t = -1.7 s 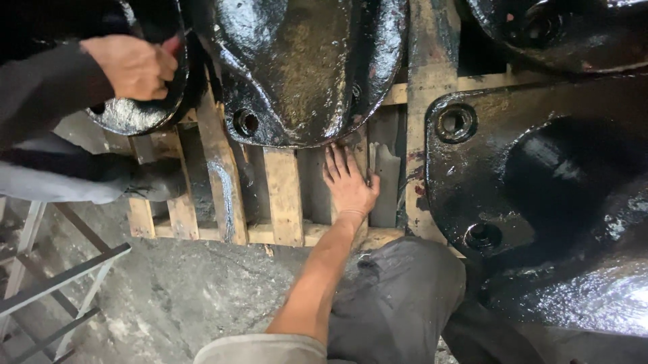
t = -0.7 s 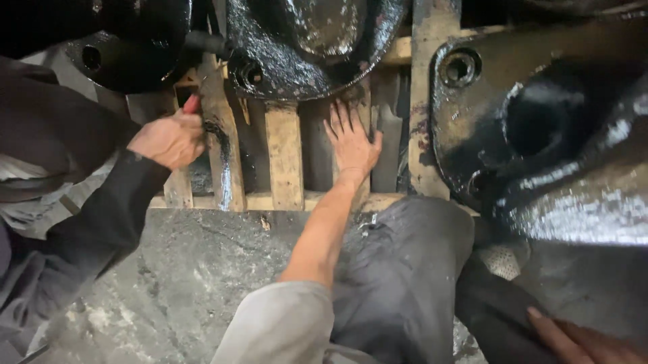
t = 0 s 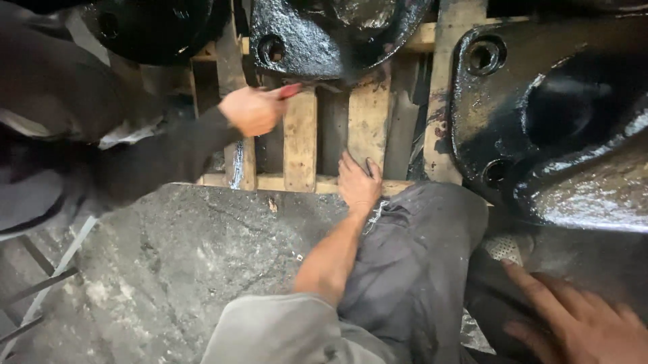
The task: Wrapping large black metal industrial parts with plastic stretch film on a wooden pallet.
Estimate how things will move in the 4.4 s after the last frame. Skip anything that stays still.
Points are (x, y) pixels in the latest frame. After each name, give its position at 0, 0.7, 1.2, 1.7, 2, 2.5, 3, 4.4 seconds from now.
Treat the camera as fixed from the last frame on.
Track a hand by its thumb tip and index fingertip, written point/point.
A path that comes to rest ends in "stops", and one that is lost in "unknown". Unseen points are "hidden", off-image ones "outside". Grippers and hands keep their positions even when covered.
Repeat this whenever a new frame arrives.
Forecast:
right hand: (509, 328)/(513, 264) (504, 337)/(504, 274) (497, 339)/(494, 273) (498, 343)/(500, 276) (498, 343)/(501, 275) (494, 339)/(497, 275) (493, 339)/(495, 274) (479, 336)/(475, 280)

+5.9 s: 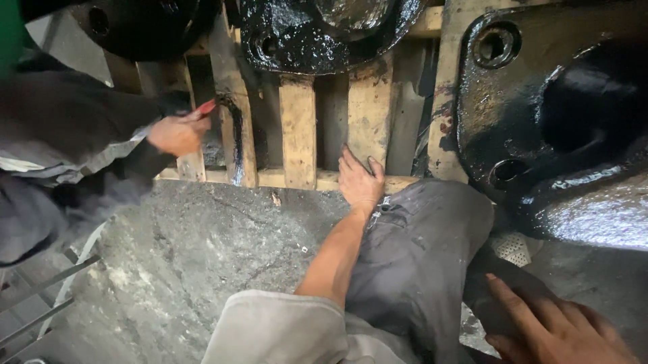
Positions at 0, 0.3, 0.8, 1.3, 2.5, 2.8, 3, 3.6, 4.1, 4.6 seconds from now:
right hand: (494, 343)/(496, 283) (494, 343)/(496, 282) (488, 347)/(492, 283) (480, 348)/(480, 285) (502, 326)/(501, 276) (508, 289)/(497, 262) (502, 291)/(498, 263) (500, 293)/(493, 263) (487, 328)/(490, 272) (487, 338)/(496, 279)

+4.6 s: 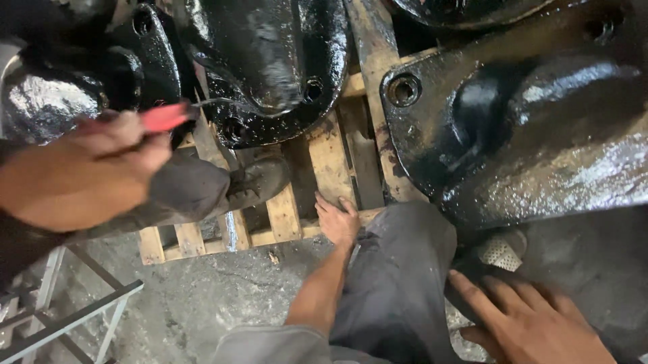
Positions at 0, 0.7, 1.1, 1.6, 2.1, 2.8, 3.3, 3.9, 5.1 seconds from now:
right hand: (466, 335)/(460, 276) (459, 343)/(453, 283) (461, 351)/(451, 289) (456, 353)/(449, 292) (458, 351)/(448, 291) (454, 349)/(446, 292) (458, 347)/(446, 292) (454, 352)/(445, 295) (458, 348)/(448, 292)

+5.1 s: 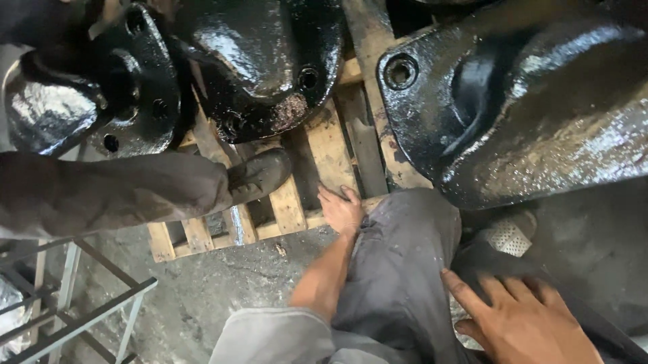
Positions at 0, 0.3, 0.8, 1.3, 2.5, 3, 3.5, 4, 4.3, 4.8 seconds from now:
right hand: (465, 328)/(453, 274) (479, 295)/(461, 261) (475, 274)/(456, 243) (473, 282)/(456, 243) (475, 281)/(454, 244) (473, 284)/(454, 244) (471, 285)/(453, 246) (464, 292)/(451, 247) stops

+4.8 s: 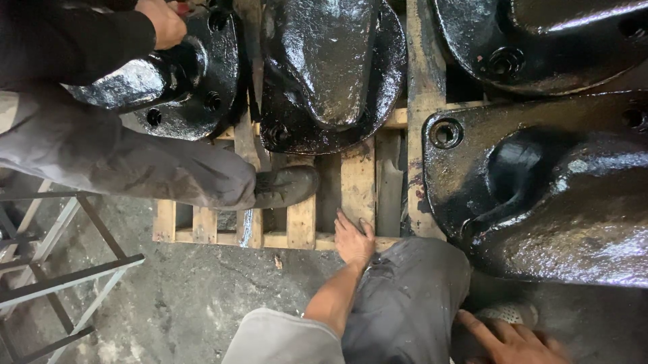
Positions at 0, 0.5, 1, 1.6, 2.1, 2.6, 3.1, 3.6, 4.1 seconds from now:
right hand: outside/(462, 313) (470, 360)/(465, 311) (475, 357)/(468, 310) (484, 358)/(469, 310) (480, 358)/(469, 312) (477, 363)/(471, 313) outside/(472, 315) (472, 363)/(468, 311) (473, 360)/(469, 311)

